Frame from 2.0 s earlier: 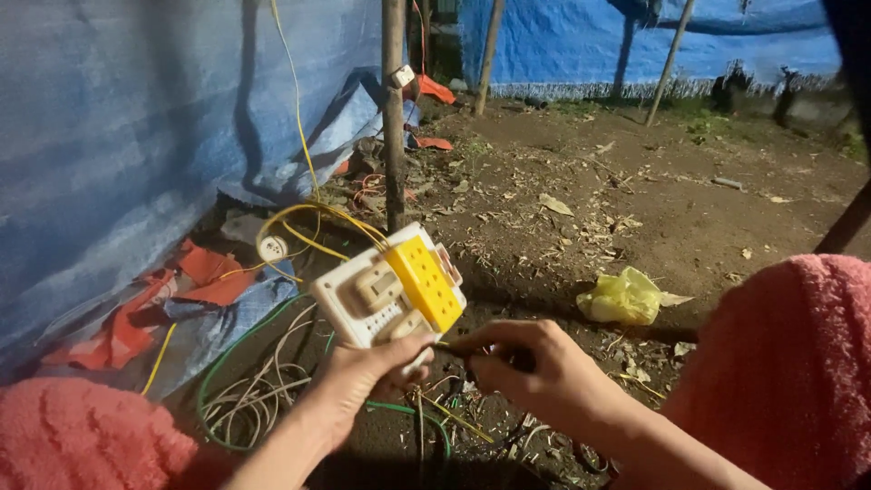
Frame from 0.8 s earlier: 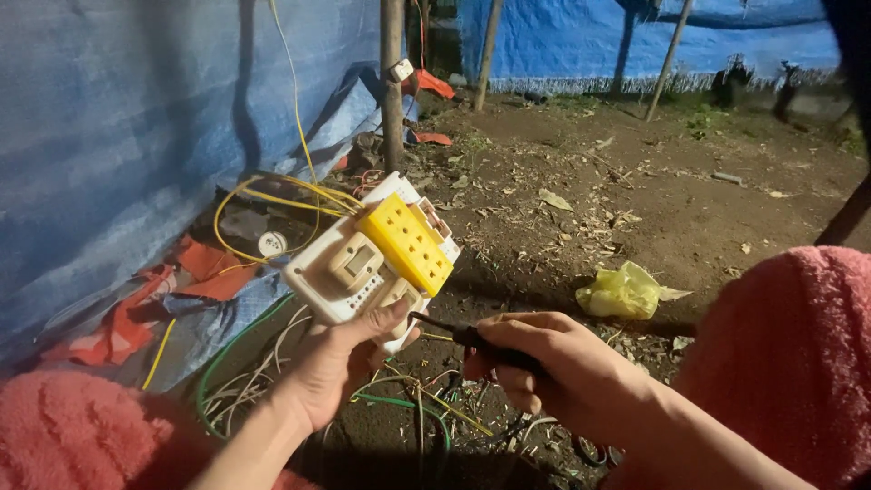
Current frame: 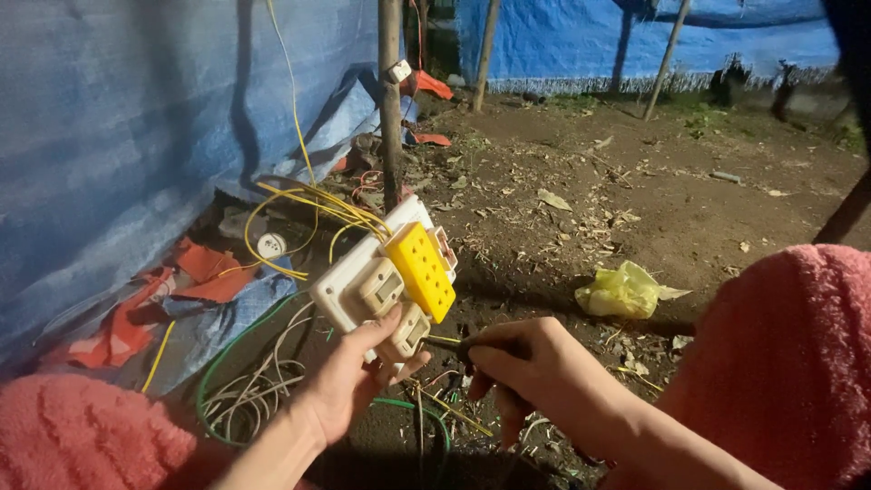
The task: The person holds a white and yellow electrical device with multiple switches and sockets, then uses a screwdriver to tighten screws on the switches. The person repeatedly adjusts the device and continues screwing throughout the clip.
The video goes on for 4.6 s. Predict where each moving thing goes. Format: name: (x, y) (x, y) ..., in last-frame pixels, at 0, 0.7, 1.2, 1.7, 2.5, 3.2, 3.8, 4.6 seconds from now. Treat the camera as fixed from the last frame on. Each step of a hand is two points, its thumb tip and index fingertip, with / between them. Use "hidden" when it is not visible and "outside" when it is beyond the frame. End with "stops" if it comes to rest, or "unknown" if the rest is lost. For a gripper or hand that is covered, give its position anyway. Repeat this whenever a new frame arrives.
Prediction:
white and yellow switch and socket board with wires: (388, 282) (383, 286) (356, 272) (366, 265) (378, 266) (386, 270) (406, 285) (405, 295)
black-handled screwdriver: (479, 351) (469, 354) (460, 347) (462, 342) (474, 345) (479, 352) (488, 367) (483, 377)
left hand: (400, 317)/(416, 309) (401, 310)/(418, 301) (362, 293)/(379, 282) (377, 295)/(394, 287) (388, 298)/(405, 289) (401, 302)/(415, 287) (414, 328)/(427, 315) (415, 331)/(429, 328)
right hand: (474, 362)/(459, 373) (477, 375)/(448, 354) (470, 348)/(447, 342) (474, 343)/(455, 347) (474, 367)/(454, 342) (477, 375)/(460, 376) (480, 375)/(464, 387) (489, 388)/(459, 363)

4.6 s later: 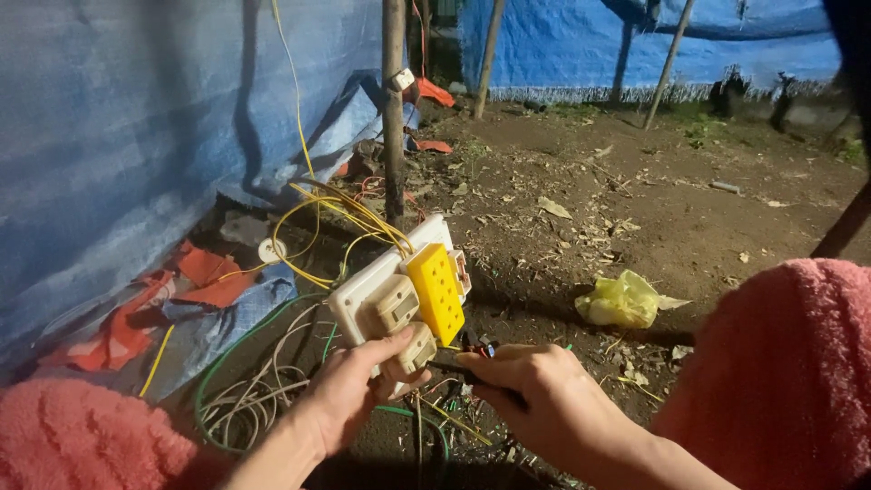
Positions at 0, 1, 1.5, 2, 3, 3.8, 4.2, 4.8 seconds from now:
white and yellow switch and socket board with wires: (401, 298) (388, 294) (366, 280) (376, 278) (406, 298) (418, 297) (442, 293) (504, 312)
black-handled screwdriver: (480, 381) (477, 359) (472, 362) (471, 372) (489, 386) (495, 375) (536, 386) (616, 396)
left hand: (412, 335)/(425, 331) (403, 321)/(420, 320) (371, 300)/(391, 288) (387, 309)/(401, 293) (409, 336)/(424, 321) (428, 334)/(443, 323) (449, 327)/(466, 319) (515, 335)/(529, 338)
right hand: (487, 392)/(456, 367) (492, 375)/(460, 316) (480, 349)/(465, 374) (474, 363)/(458, 382) (482, 377)/(512, 416) (503, 402)/(476, 363) (530, 389)/(506, 412) (620, 419)/(592, 382)

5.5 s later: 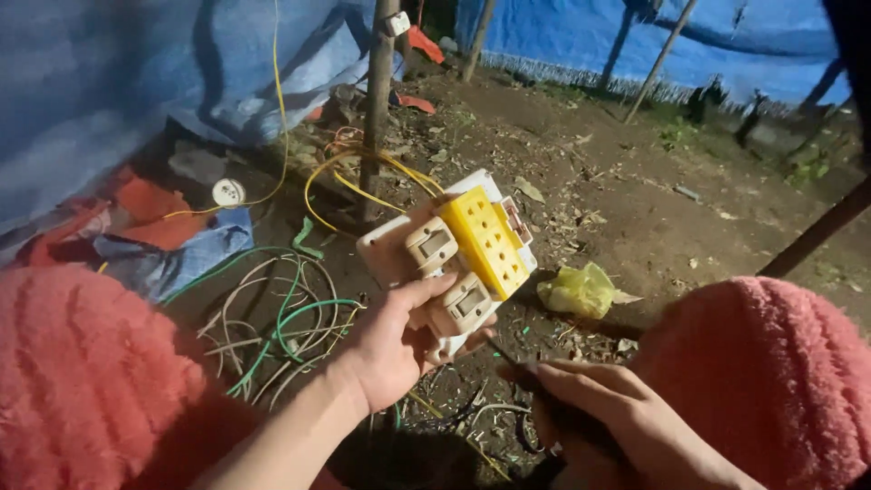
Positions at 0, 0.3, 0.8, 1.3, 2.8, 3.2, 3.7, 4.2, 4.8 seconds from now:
white and yellow switch and socket board with wires: (449, 257) (431, 246) (410, 230) (417, 236) (422, 249) (419, 250) (417, 252) (405, 248) (395, 236)
black-handled screwdriver: (532, 380) (524, 353) (512, 308) (500, 318) (497, 324) (497, 330) (496, 330) (479, 323) (489, 333)
left hand: (441, 285)/(469, 282) (425, 263)/(455, 251) (410, 253)/(438, 249) (423, 273)/(434, 255) (431, 282)/(440, 276) (428, 280)/(439, 283) (427, 284)/(437, 277) (418, 268)/(431, 259) (395, 256)/(413, 244)
right hand: (549, 366)/(545, 427) (537, 336)/(528, 363) (525, 300)/(493, 286) (512, 325)/(482, 310) (495, 346)/(470, 325) (502, 353)/(472, 315) (502, 343)/(470, 318) (484, 351)/(455, 304) (488, 307)/(473, 336)

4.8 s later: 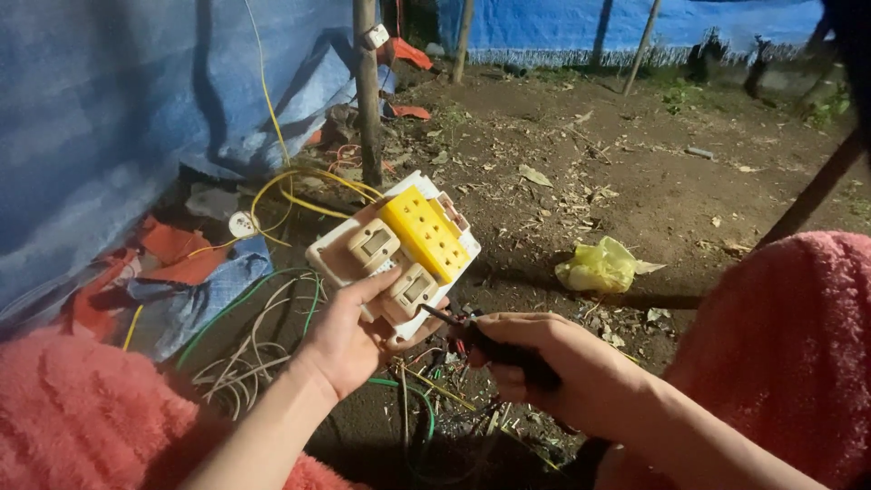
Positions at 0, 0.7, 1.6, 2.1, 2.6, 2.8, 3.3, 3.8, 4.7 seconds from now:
white and yellow switch and socket board with wires: (395, 256) (401, 254) (406, 268) (401, 260) (448, 261) (458, 264) (451, 261) (410, 251) (419, 266)
black-handled screwdriver: (490, 346) (495, 345) (488, 349) (484, 314) (518, 325) (524, 314) (520, 315) (519, 322) (525, 335)
left hand: (395, 275)/(413, 263) (408, 289)/(423, 267) (416, 297)/(435, 288) (396, 263)/(422, 258) (467, 322)/(477, 322) (469, 328)/(483, 324) (459, 309)/(475, 315) (422, 284)/(436, 266) (382, 264)/(426, 258)
right hand: (487, 320)/(475, 349) (492, 322)/(464, 345) (486, 361)/(473, 373) (480, 327)/(472, 344) (497, 298)/(513, 351) (484, 307)/(512, 358) (485, 314)/(494, 339) (520, 284)/(465, 318) (494, 305)/(469, 317)

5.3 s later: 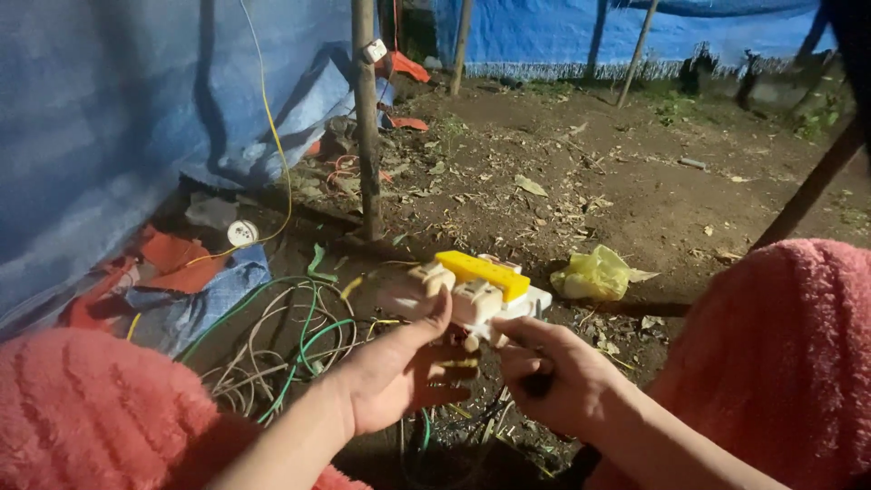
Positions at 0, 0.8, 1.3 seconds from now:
white and yellow switch and socket board with wires: (467, 291) (504, 286) (493, 248)
black-handled screwdriver: (536, 365) (551, 366) (555, 351)
left hand: (445, 299)/(477, 310) (493, 344)/(500, 357) (449, 307)/(454, 301)
right hand: (512, 325)/(511, 322) (531, 321)/(531, 322) (541, 296)/(533, 290)

